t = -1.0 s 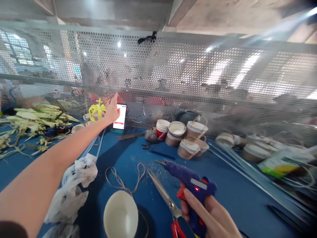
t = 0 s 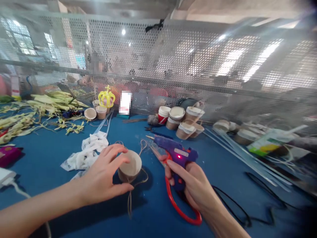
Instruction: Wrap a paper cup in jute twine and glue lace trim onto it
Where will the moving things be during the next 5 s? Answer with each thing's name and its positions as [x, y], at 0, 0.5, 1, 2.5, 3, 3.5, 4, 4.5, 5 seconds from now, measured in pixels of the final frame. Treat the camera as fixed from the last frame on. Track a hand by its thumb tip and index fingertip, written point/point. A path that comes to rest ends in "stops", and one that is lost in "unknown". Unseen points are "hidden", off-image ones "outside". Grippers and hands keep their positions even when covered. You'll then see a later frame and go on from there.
blue hot glue gun: [177, 153] [172, 164] [165, 177] [165, 176] [164, 179] [162, 182] [160, 184] [164, 174] [164, 177]
left hand: [129, 183]/[129, 165] [123, 173]/[126, 171] [124, 167]/[121, 172] [124, 170]/[130, 158] [124, 170]/[130, 158] [125, 169]/[134, 159] [126, 169]/[134, 160] [124, 169]/[133, 161] [124, 169]/[131, 161]
right hand: [166, 159]/[161, 161] [162, 171]/[159, 174] [152, 184]/[156, 192] [154, 180]/[156, 186] [151, 181]/[156, 191] [150, 187]/[157, 196] [149, 188]/[157, 196] [153, 180]/[155, 183] [152, 182]/[155, 191]

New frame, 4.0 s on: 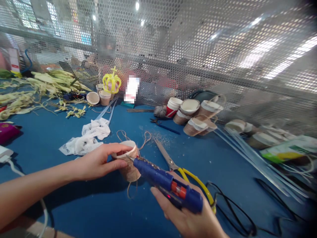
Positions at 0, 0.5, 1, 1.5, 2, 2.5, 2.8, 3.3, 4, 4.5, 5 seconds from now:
twine-wrapped paper cup: [129, 162] [130, 161] [130, 162] [128, 162] [129, 162] [129, 163] [129, 162] [127, 159] [130, 165] [129, 166] [129, 176]
blue hot glue gun: [169, 184] [174, 174] [175, 179] [169, 183] [173, 171] [188, 142] [182, 139] [180, 147] stops
jute twine strand: [136, 185] [136, 185] [136, 185] [136, 185] [136, 185] [136, 185] [136, 185] [132, 177] [142, 160] [142, 158] [140, 164]
left hand: [128, 161]/[138, 152] [126, 161]/[136, 153] [126, 161]/[134, 153] [126, 162]/[136, 153] [126, 163]/[136, 154] [125, 161]/[133, 157] [124, 160]/[130, 158] [124, 159]/[127, 161] [124, 165]/[125, 168] [124, 166]/[124, 169] [122, 169]/[123, 170]
right hand: [152, 185]/[160, 195] [158, 177]/[160, 180] [157, 179]/[159, 188] [153, 185]/[158, 194] [157, 174]/[167, 191] [179, 147]/[180, 151] [178, 141]/[178, 142] [134, 171]/[139, 167] [146, 157]/[146, 166] [144, 156]/[144, 160] [142, 163]/[137, 165]

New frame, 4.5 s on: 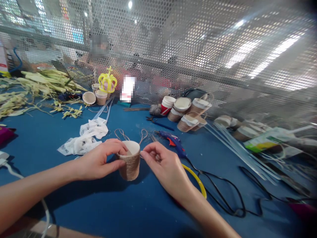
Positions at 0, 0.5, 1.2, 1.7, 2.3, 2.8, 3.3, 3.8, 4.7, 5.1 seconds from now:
twine-wrapped paper cup: [129, 161] [129, 171] [127, 171] [127, 173] [128, 160] [132, 156] [130, 156] [130, 153] stops
blue hot glue gun: [174, 141] [174, 141] [174, 141] [174, 141] [174, 141] [175, 140] [179, 125] [172, 157] [163, 164] [162, 165]
jute twine strand: [141, 153] [139, 158] [137, 159] [137, 160] [140, 157] [139, 167] stops
left hand: [124, 161]/[124, 164] [122, 164]/[124, 165] [127, 164]/[128, 160] [129, 164]/[130, 165] [126, 153]/[125, 156] [126, 152]/[124, 156] [125, 152]/[123, 155] [124, 146]/[121, 151] stops
right hand: [143, 151]/[143, 155] [141, 157]/[136, 160] [138, 159]/[133, 162] [136, 160]/[132, 165] [137, 176]/[135, 171] [177, 139]/[178, 140] [171, 136]/[173, 137] [155, 163]/[163, 176] [155, 165]/[155, 172] [154, 167]/[156, 175]

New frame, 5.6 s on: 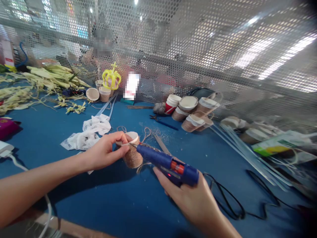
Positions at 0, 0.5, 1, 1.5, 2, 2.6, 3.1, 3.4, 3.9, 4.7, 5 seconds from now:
blue hot glue gun: [168, 165] [172, 157] [173, 153] [174, 154] [172, 159] [172, 150] [173, 159] [170, 161] [172, 150] [173, 134] [177, 140]
jute twine strand: [141, 167] [141, 167] [141, 167] [141, 167] [141, 167] [141, 167] [141, 167] [141, 167] [141, 167] [141, 167] [141, 160]
left hand: [129, 146]/[126, 150] [129, 146]/[124, 149] [127, 147]/[124, 150] [127, 147]/[123, 150] [128, 147]/[124, 151] [126, 148]/[123, 151] stops
right hand: [156, 167]/[157, 173] [163, 162]/[160, 165] [163, 162]/[162, 170] [163, 161]/[165, 173] [157, 164]/[168, 182] [161, 158]/[161, 170] [157, 163]/[166, 176] [155, 165]/[162, 173] [160, 159]/[165, 171] [173, 135]/[175, 139] [135, 158]/[140, 155]

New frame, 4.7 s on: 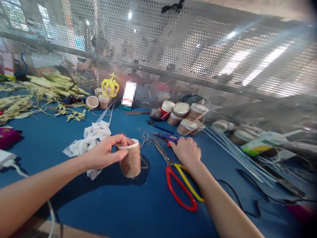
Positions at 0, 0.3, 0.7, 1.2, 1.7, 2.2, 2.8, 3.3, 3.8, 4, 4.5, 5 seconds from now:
twine-wrapped paper cup: [130, 159] [129, 158] [130, 162] [131, 171] [132, 177] [131, 184] [130, 185] [134, 159] [131, 163] stops
blue hot glue gun: [169, 138] [173, 143] stops
jute twine strand: [144, 166] [141, 163] [145, 155] [146, 158] [146, 159] [146, 165] [147, 166] [149, 155] [145, 156] [145, 157] [140, 162] [140, 164]
left hand: [127, 151]/[122, 152] [126, 152]/[124, 153] [129, 157]/[128, 158] [131, 159]/[127, 160] [134, 160]/[126, 161] [131, 162]/[126, 162] [128, 160]/[126, 162] [134, 149]/[134, 141] [140, 163]/[138, 154] [139, 164]/[136, 149] [137, 165]/[137, 162] [134, 161]/[132, 163]
right hand: [169, 140]/[171, 143] [136, 162]/[141, 159] [145, 154]/[146, 158] [147, 156]/[148, 161] [148, 159]/[146, 157] [146, 167]/[143, 168] [148, 167]/[147, 169] [150, 155]/[149, 157] [145, 158]/[142, 159] [146, 157]/[144, 160] [142, 162]/[139, 167] [142, 164]/[138, 153]

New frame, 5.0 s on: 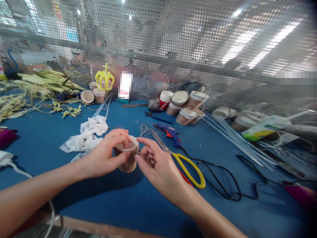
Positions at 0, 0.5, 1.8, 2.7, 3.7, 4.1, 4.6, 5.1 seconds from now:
twine-wrapped paper cup: [127, 155] [126, 148] [127, 145] stops
blue hot glue gun: [171, 133] [171, 133] [169, 144] [162, 153] [164, 153] [164, 152] [164, 151] [163, 156]
jute twine strand: [137, 155] [128, 175] [135, 178] stops
left hand: [129, 152]/[128, 154] [125, 144]/[122, 145] [125, 142]/[123, 142] stops
right hand: [137, 155]/[134, 144] [128, 225]/[119, 207] [155, 152]/[151, 152] [153, 155]/[149, 157] [152, 156]/[152, 152] [154, 154]/[152, 154] [151, 154]/[150, 156] [152, 161]/[155, 167]

